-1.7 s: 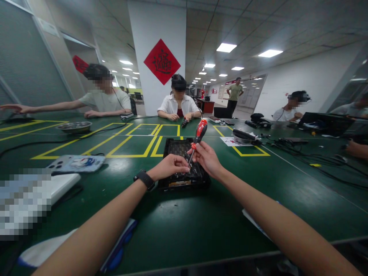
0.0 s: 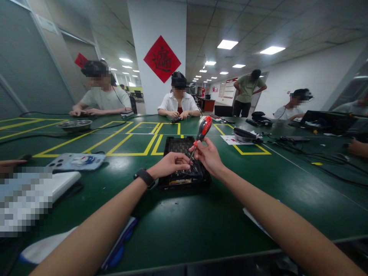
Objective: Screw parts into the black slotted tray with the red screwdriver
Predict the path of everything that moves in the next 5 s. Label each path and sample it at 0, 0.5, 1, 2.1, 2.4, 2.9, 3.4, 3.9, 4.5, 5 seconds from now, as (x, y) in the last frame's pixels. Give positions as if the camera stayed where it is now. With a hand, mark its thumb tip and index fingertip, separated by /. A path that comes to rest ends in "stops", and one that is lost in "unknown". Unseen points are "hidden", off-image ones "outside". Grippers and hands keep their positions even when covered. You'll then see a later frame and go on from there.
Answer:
red and black screwdriver: (197, 142) (196, 141) hidden (202, 150) stops
left hand: (190, 168)/(192, 165) (190, 165)/(193, 161) (158, 144)/(158, 142) (167, 149)/(167, 145) stops

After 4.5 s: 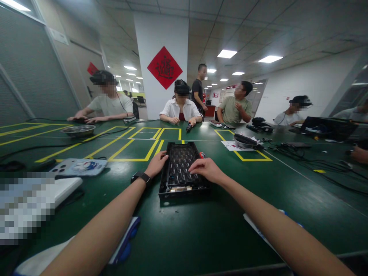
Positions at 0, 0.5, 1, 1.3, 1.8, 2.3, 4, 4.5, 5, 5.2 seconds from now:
right hand: (191, 173)/(190, 172) (191, 176)/(189, 175) (193, 183)/(191, 181) (193, 183)/(192, 184) (190, 183)/(191, 178) (189, 184)/(194, 177) unknown

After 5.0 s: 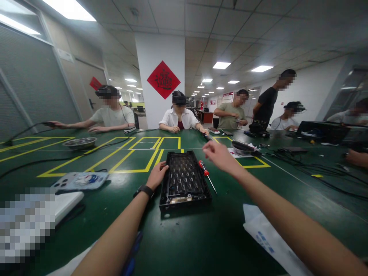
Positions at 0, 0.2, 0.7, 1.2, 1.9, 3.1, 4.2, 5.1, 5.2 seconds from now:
red and black screwdriver: (206, 172) (205, 170) (210, 156) (196, 159) (193, 163) (192, 164) (191, 165) (192, 163) (193, 162)
left hand: (168, 165)/(167, 162) (168, 164)/(167, 161) (180, 162)/(180, 161) (195, 183)/(193, 183) (193, 188)/(190, 187) stops
right hand: (203, 155)/(204, 154) (202, 167)/(207, 166) (210, 149)/(204, 155) (200, 156)/(194, 151) (194, 167)/(194, 161) (192, 171)/(187, 168) (193, 171)/(187, 170) (194, 170)/(189, 168) (194, 169)/(190, 168)

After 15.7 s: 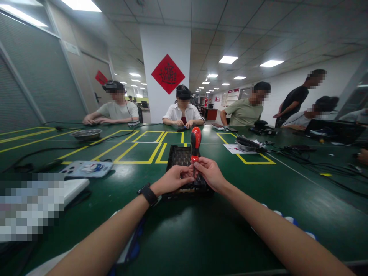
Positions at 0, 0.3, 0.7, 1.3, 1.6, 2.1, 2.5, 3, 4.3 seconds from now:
left hand: (196, 180)/(196, 180) (197, 182)/(194, 182) (195, 180)/(195, 180) (196, 182)/(195, 183) (196, 182)/(195, 181) (195, 180)/(195, 180) (197, 182)/(196, 180) (196, 181)/(194, 184) (186, 159)/(189, 154)

